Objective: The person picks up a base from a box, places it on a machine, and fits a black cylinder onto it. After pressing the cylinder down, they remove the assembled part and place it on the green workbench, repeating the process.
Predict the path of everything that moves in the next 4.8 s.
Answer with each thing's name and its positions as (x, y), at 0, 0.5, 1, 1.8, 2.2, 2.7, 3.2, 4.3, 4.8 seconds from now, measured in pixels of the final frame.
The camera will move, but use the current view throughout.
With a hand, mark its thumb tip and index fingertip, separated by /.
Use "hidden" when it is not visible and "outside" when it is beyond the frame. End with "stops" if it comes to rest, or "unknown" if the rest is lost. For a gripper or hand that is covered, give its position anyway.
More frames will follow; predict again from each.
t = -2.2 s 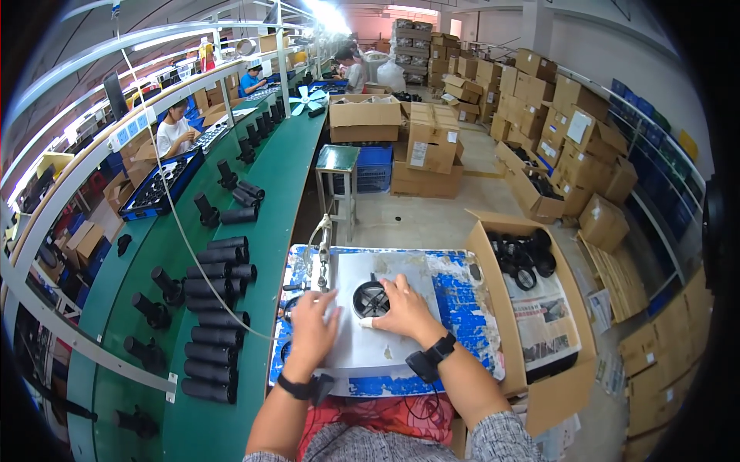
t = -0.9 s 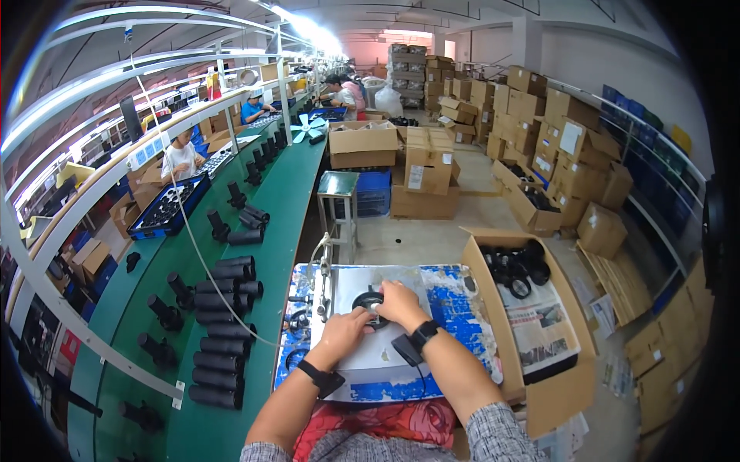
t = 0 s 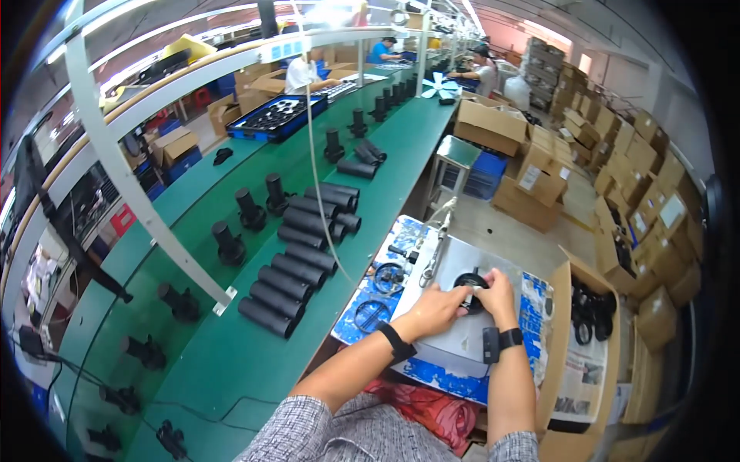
black ring base: (469, 291) (466, 292) (466, 292) (466, 292) (466, 292) (466, 292) (466, 292) (416, 321) (274, 244)
black cylinder: (266, 318) (261, 321) (347, 361) (479, 277) (477, 276) (478, 279) (477, 278) (421, 357) (263, 245)
left hand: (458, 311)/(463, 295) (245, 320)/(254, 310) (327, 347)/(351, 338) (430, 322)/(430, 292) (430, 324)/(431, 296) (415, 304)/(416, 283) (388, 252)/(387, 242) (405, 388)/(408, 370) (274, 258)/(253, 231)
right hand: (477, 289)/(486, 282) (493, 330)/(500, 321) (415, 374)/(422, 334) (468, 282)/(492, 264) (463, 287)/(489, 267) (464, 290)/(486, 269) (462, 291)/(485, 272) (418, 364)/(422, 352) (440, 364)/(451, 348)

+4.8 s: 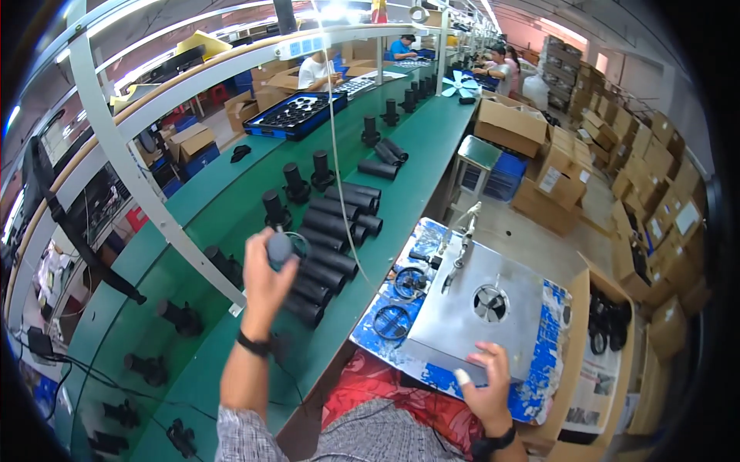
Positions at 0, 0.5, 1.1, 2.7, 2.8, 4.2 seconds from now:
black ring base: (291, 248) (245, 250) hidden (301, 222) stops
black cylinder: (280, 249) (243, 237) hidden (295, 206) stops
black ring base: hidden hidden (593, 337) (462, 358) (463, 357) (484, 295)
left hand: (291, 262)/(270, 234) (240, 228)/(233, 210) (316, 326)/(300, 305) (454, 363)/(454, 339) (456, 361)/(455, 337) (410, 266)/(412, 257)
right hand: (459, 373)/(471, 359) (530, 401)/(538, 396) (575, 356)/(580, 348) (468, 366)/(478, 349) (468, 366)/(480, 348) (468, 315)/(500, 287)

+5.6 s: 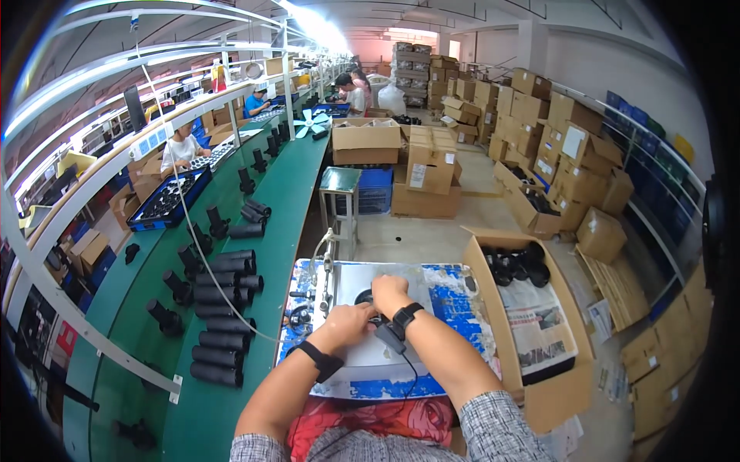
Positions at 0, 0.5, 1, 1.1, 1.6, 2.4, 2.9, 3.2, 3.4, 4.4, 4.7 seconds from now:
black cylinder: (216, 374) (216, 374) (216, 374) (219, 372) (235, 394) (380, 285) (378, 290) stops
left hand: (374, 328)/(376, 315) (373, 329)/(370, 319) (274, 365)/(275, 352) (220, 372)/(224, 356) (219, 396)/(222, 382) (348, 350)/(346, 332) (349, 349)/(348, 332) (349, 350)/(349, 335) (350, 350)/(350, 335) (304, 295)/(301, 289) (294, 298)/(288, 288)
right hand: (378, 300)/(378, 287) (374, 296)/(374, 291) (399, 302)/(404, 288) (415, 323)/(420, 311) (403, 353)/(406, 343) (372, 292)/(385, 272) (372, 306)/(381, 277) (369, 305)/(388, 277) (372, 310)/(379, 279) (365, 305)/(384, 284) (363, 306)/(380, 286)

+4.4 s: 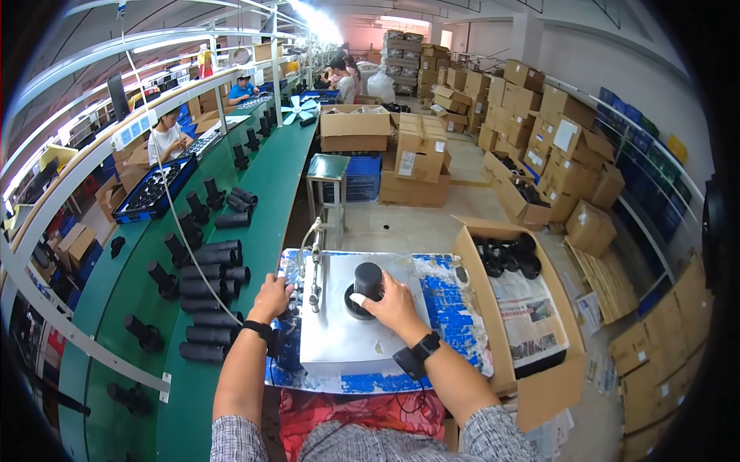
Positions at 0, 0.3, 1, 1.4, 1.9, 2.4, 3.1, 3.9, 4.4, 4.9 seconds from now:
black ring base: (363, 301) (363, 301) (237, 376) (139, 345) hidden hidden hidden (154, 319) stops
black cylinder: (368, 283) (366, 283) (223, 376) (126, 339) hidden hidden hidden (141, 308) stops
black ring base: hidden hidden hidden hidden hidden (489, 260) (464, 293) (348, 364) (360, 321) (363, 299)
left hand: (293, 286)/(290, 280) (283, 289)/(276, 279) (266, 378)/(235, 353) (135, 338)/(124, 324) (128, 339)/(116, 324) (236, 402)/(221, 388) (368, 379)/(359, 351) (349, 368)/(341, 346) (357, 328)/(343, 309) (356, 297)/(346, 286)
right hand: (357, 297)/(376, 275) (355, 299)/(372, 277) (292, 401)/(283, 365) (390, 389)/(389, 374) (472, 348)/(473, 341) (488, 277)/(490, 266) (462, 314)/(468, 301) (364, 363)/(360, 343) (366, 333)/(378, 307) (373, 301)/(381, 281)

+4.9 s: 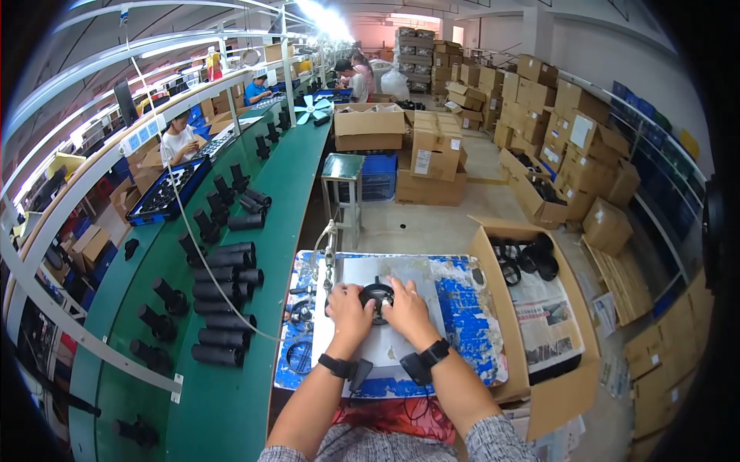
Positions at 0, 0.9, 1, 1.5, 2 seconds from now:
left hand: (371, 300)/(360, 289) (292, 289)/(301, 275) (293, 291)/(300, 276) (380, 321)/(379, 309) (383, 322)/(379, 312)
right hand: (388, 304)/(396, 284) (373, 326)/(388, 289) (373, 324)/(388, 287) (386, 297)/(390, 277) (389, 293)/(391, 281)

